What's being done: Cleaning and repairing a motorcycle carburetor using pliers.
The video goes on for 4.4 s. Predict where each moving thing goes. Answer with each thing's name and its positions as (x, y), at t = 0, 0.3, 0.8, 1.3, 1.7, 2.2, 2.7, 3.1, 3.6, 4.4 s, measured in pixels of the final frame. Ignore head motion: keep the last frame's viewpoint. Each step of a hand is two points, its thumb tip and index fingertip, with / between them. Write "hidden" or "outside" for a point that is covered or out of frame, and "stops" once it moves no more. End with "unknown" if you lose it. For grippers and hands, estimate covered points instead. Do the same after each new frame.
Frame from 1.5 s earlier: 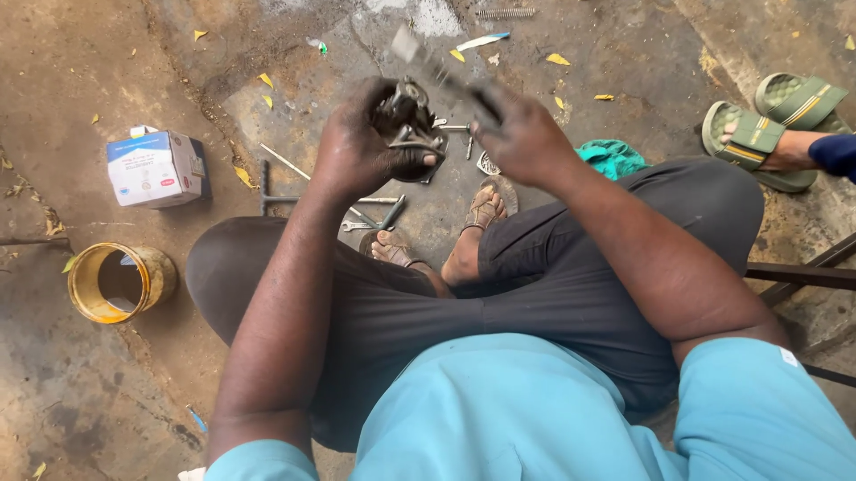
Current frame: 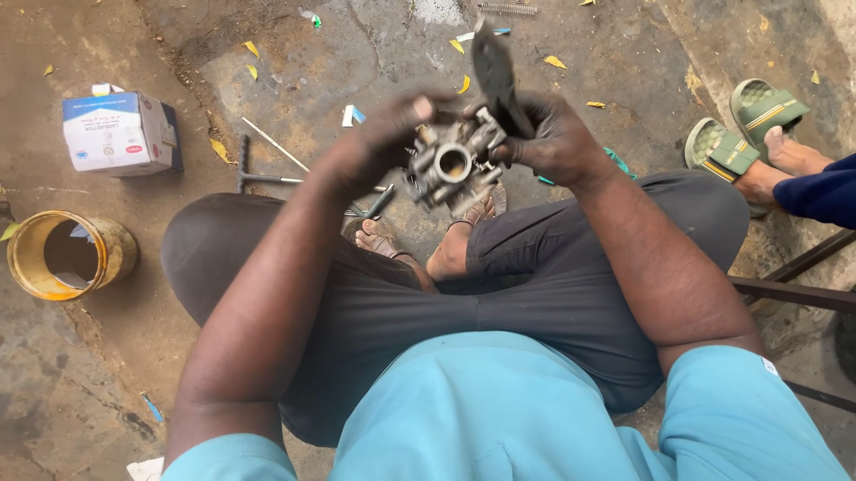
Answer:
metal carburetor: (453, 160) (440, 148) (397, 143) (400, 153) (404, 151) (404, 148) (402, 147) (404, 146) (402, 146) (409, 146)
metal pliers: (499, 88) (472, 84) (496, 109) (451, 135) (458, 128) (457, 122) (453, 125) (451, 122) (449, 121) (461, 123)
left hand: (434, 113)/(440, 84) (432, 125)/(451, 117) (388, 103)/(407, 99) (396, 108)/(407, 111) (394, 109)/(404, 117) (394, 109)/(405, 115) (391, 103)/(402, 107) (397, 107)/(404, 113) (398, 104)/(405, 110) (406, 110)/(413, 113)
right hand: (490, 154)/(474, 112) (469, 131)/(463, 104) (509, 149)/(499, 113) (493, 163)/(479, 122) (494, 162)/(467, 117) (500, 160)/(477, 106) (500, 162)/(468, 112) (491, 161)/(459, 108) (501, 164)/(486, 119) (503, 175)/(486, 128)

